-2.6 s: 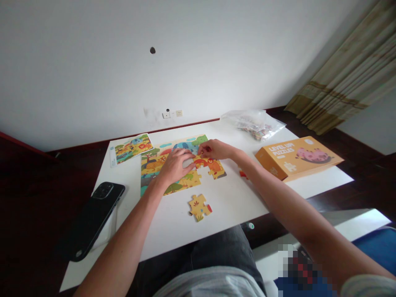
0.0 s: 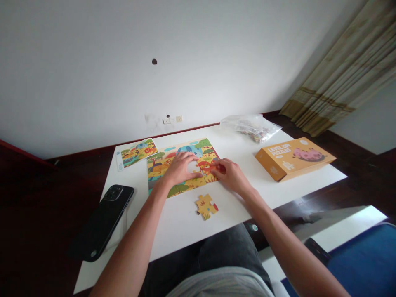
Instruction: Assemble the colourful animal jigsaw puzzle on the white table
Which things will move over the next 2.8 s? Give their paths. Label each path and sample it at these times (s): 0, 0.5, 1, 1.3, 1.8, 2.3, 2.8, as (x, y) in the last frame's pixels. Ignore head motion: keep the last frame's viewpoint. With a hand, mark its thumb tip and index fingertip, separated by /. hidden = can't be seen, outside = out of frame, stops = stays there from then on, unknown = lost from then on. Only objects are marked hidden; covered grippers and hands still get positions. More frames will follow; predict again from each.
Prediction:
left hand: (203, 176)/(200, 161) (204, 175)/(200, 161) (202, 175)/(200, 162) (203, 176)/(200, 162) (209, 184)/(203, 167) (213, 182)/(206, 168) (217, 184)/(213, 172)
right hand: (212, 171)/(212, 168) (210, 174)/(212, 169) (208, 174)/(213, 171) (209, 177)/(213, 169) (205, 151)/(206, 152) (202, 149)/(202, 149) (202, 149)/(202, 149)

